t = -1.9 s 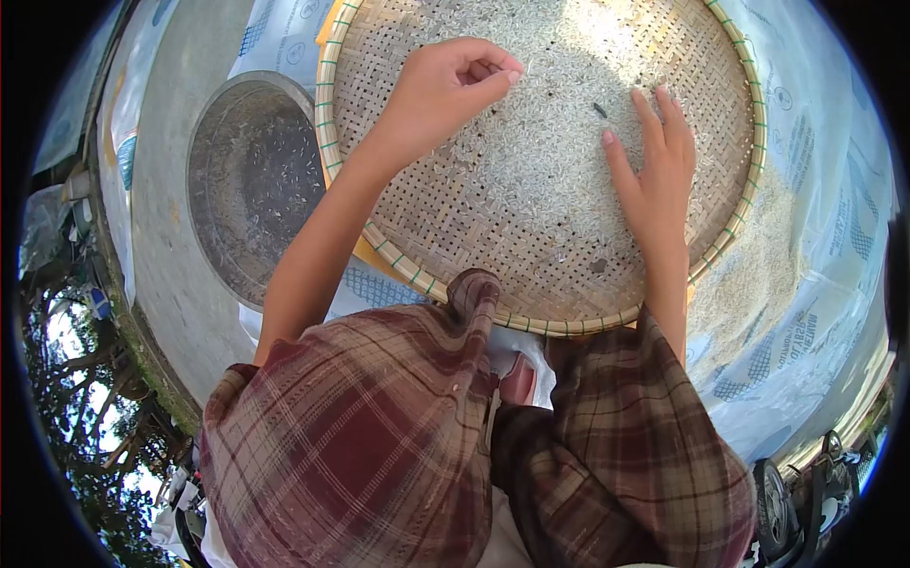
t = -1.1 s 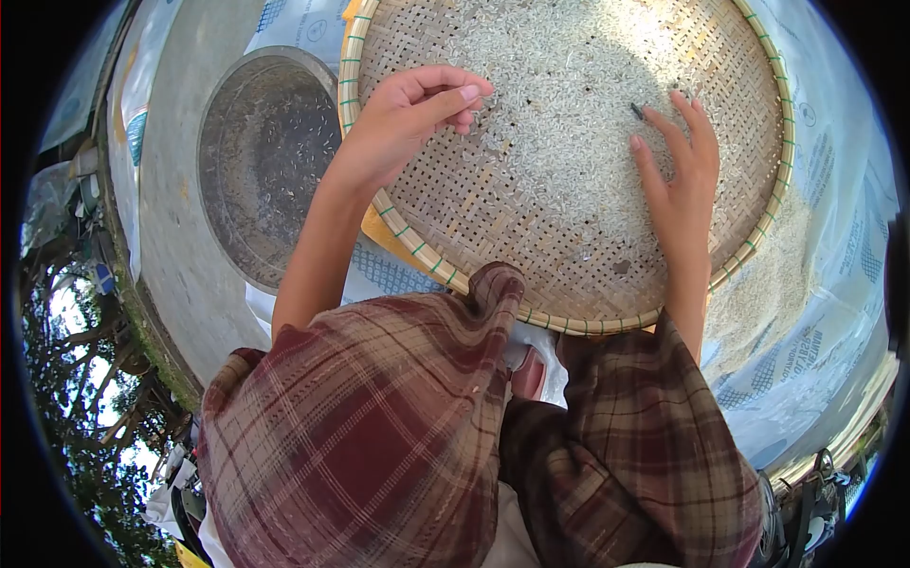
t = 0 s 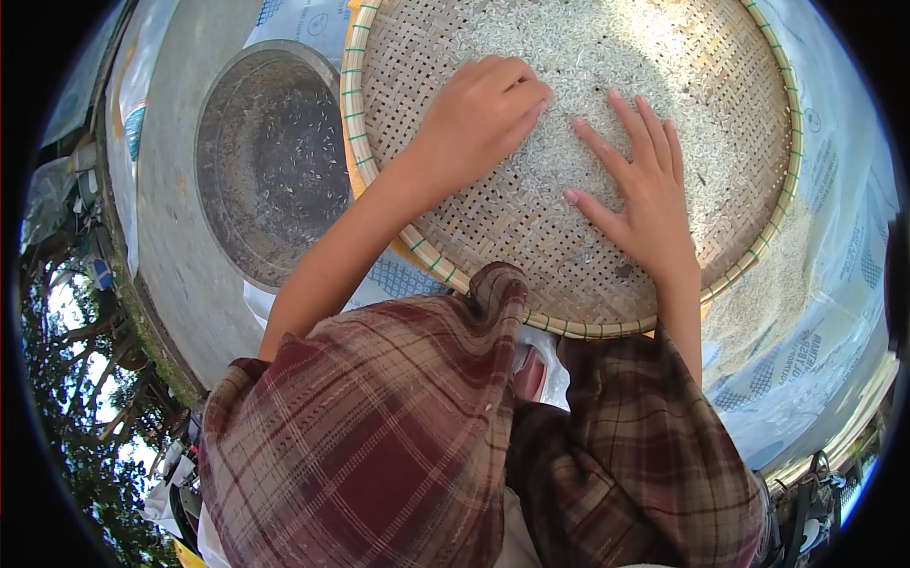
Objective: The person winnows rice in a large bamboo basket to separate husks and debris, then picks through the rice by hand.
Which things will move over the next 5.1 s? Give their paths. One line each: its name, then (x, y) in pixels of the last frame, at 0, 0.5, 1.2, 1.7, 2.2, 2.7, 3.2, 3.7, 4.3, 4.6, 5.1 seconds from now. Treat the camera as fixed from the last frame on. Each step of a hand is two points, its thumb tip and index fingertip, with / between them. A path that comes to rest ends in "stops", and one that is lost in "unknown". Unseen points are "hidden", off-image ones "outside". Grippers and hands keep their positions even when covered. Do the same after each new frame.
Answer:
left hand: (539, 110)/(544, 96) (520, 97)/(530, 83) (603, 123)/(616, 126) (659, 140)/(659, 127) (654, 116)/(646, 122) (503, 110)/(506, 123) (652, 198)/(649, 187) (635, 190)/(634, 191) (287, 144)/(289, 132) (258, 147)/(247, 146) (655, 188)/(668, 178)
right hand: (574, 190)/(577, 124) (622, 193)/(650, 146) (661, 182)/(675, 159) (668, 182)/(674, 171) (669, 181)/(677, 170) (672, 185)/(675, 179) (697, 191)/(701, 178) (674, 189)/(680, 179) (672, 183)/(674, 170) (671, 184)/(675, 176) (702, 188)/(703, 173)

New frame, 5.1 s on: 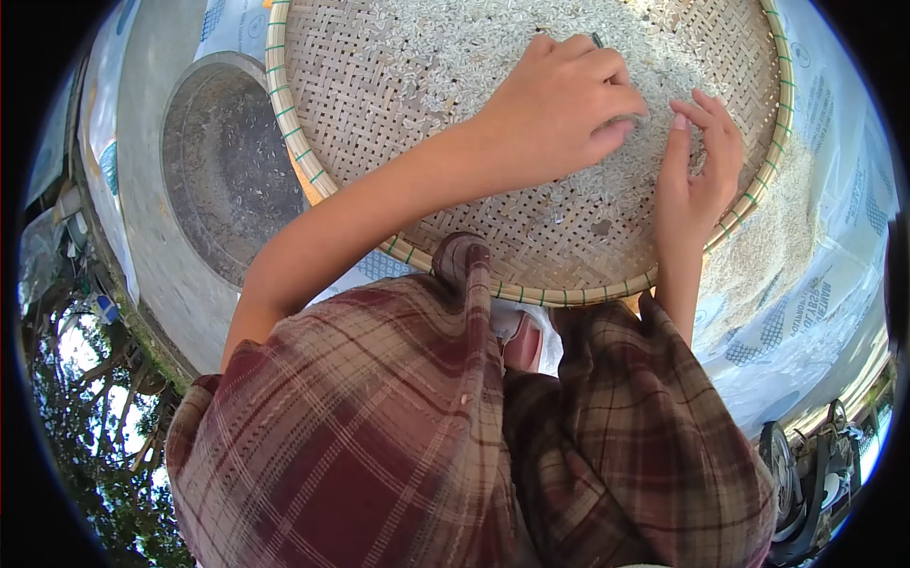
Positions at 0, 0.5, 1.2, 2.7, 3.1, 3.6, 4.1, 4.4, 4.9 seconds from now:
left hand: (620, 128)/(634, 114) (597, 112)/(597, 105) (543, 36)/(543, 22) (550, 150)/(562, 134) (554, 164)/(569, 151) (549, 173)/(566, 158) (560, 160)/(570, 141) (572, 154)/(587, 140) (556, 139)/(555, 131)
right hand: (678, 122)/(677, 105) (680, 119)/(683, 107) (574, 144)/(602, 79) (641, 142)/(674, 105) (624, 176)/(643, 132) (602, 186)/(613, 148) (609, 173)/(611, 161) (609, 168)/(609, 153) (611, 170)/(611, 165)

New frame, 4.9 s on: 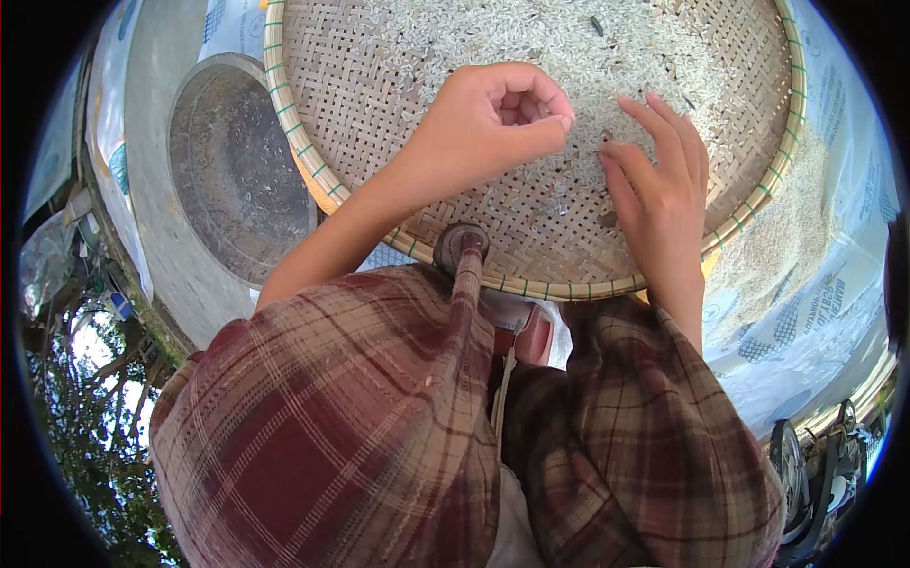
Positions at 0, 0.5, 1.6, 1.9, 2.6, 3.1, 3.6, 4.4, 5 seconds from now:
left hand: (557, 128)/(556, 120) (578, 115)/(603, 133) (218, 167)/(225, 159) (240, 148)/(217, 140) (606, 180)/(615, 171) (572, 110)/(573, 107) (564, 124)/(572, 115) (561, 129)/(568, 117) (571, 143)/(580, 131)
right hand: (617, 160)/(616, 155) (580, 169)/(577, 147) (693, 169)/(695, 141) (666, 169)/(674, 145) (655, 183)/(654, 166) (650, 185)/(649, 176) (646, 180)/(646, 170) (644, 184)/(642, 178) (640, 175)/(645, 171)

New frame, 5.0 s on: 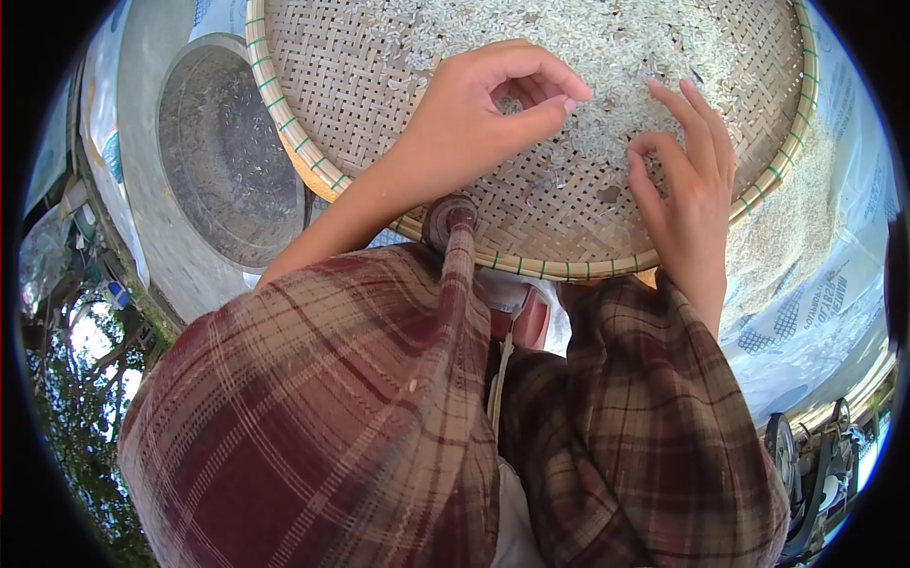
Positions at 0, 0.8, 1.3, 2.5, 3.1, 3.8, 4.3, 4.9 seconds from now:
pinch of rice husks and debris: hidden hidden (439, 42) (467, 72) (455, 85) (631, 161) (647, 139) hidden
left hand: (569, 112)/(579, 100) (588, 128)/(601, 120) (404, 46)/(410, 37) (452, 80)/(458, 72) (422, 87)/(442, 83) (578, 147)/(601, 118) (633, 129)/(649, 121) (665, 80)/(670, 66)
right hand: (643, 151)/(649, 147) (688, 143)/(706, 136) (690, 159)/(694, 146) (695, 161)/(699, 158) (710, 157)/(711, 157) (641, 156)/(644, 155) (646, 147)/(648, 130) (700, 81)/(697, 67)

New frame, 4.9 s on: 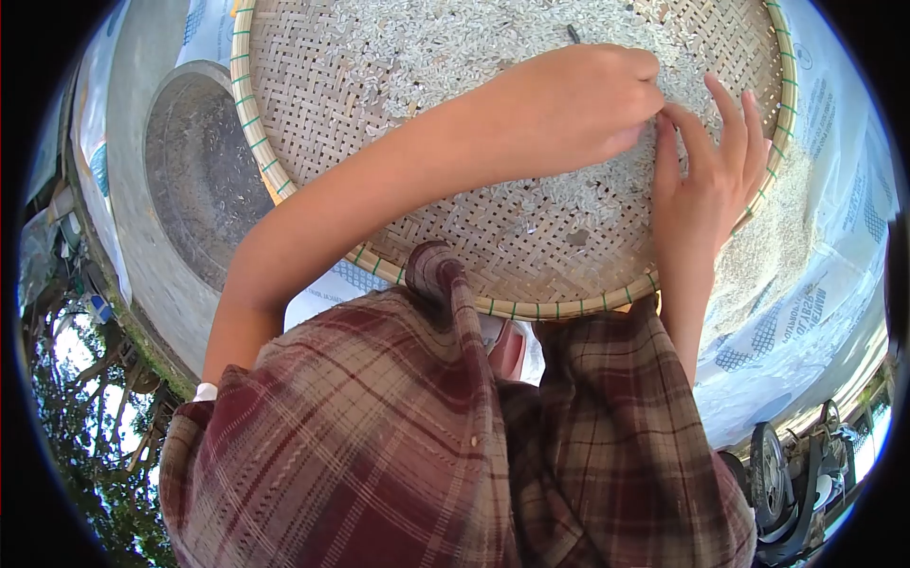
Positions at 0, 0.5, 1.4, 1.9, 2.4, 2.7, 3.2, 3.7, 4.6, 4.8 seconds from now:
pinch of rice husks and debris: hidden hidden hidden hidden hidden hidden (629, 113) (623, 112) (611, 110) (608, 111)
left hand: (634, 125)/(640, 110) (631, 119)/(638, 104) (616, 100)/(617, 92) (603, 100)/(603, 92) (599, 106)/(598, 98) (597, 109)/(603, 103) (612, 113)/(614, 106) (535, 85)/(577, 93) (601, 123)/(598, 110) (606, 111)/(608, 96)

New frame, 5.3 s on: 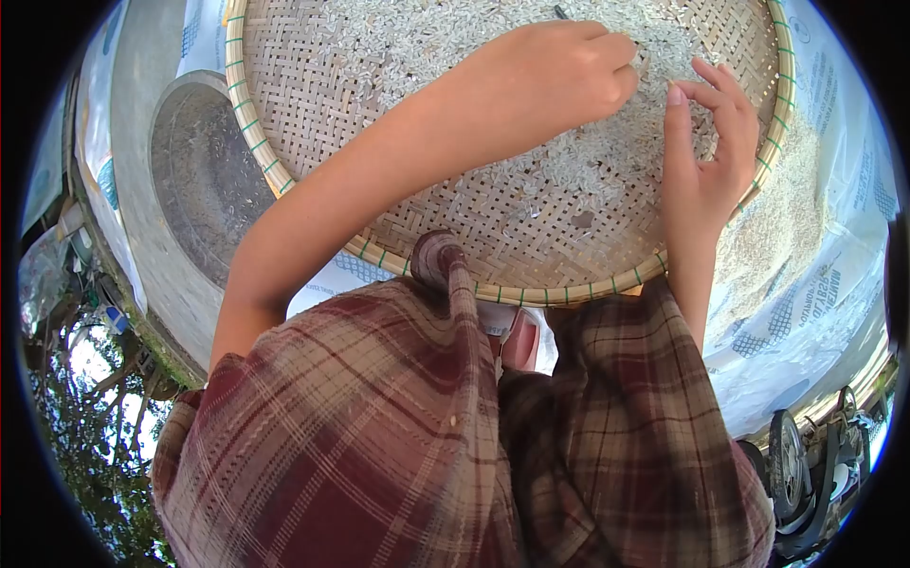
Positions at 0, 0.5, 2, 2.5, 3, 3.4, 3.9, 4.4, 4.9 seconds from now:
left hand: (588, 87)/(599, 84) (582, 74)/(615, 81) (467, 33)/(457, 23) (302, 59)/(300, 56) (217, 143)/(193, 126) outside outside outside unknown
right hand: (670, 92)/(679, 87) (623, 97)/(612, 81) (663, 115)/(659, 97) (633, 118)/(647, 87) (580, 124)/(633, 56) (639, 204)/(613, 125) (660, 42)/outside stops

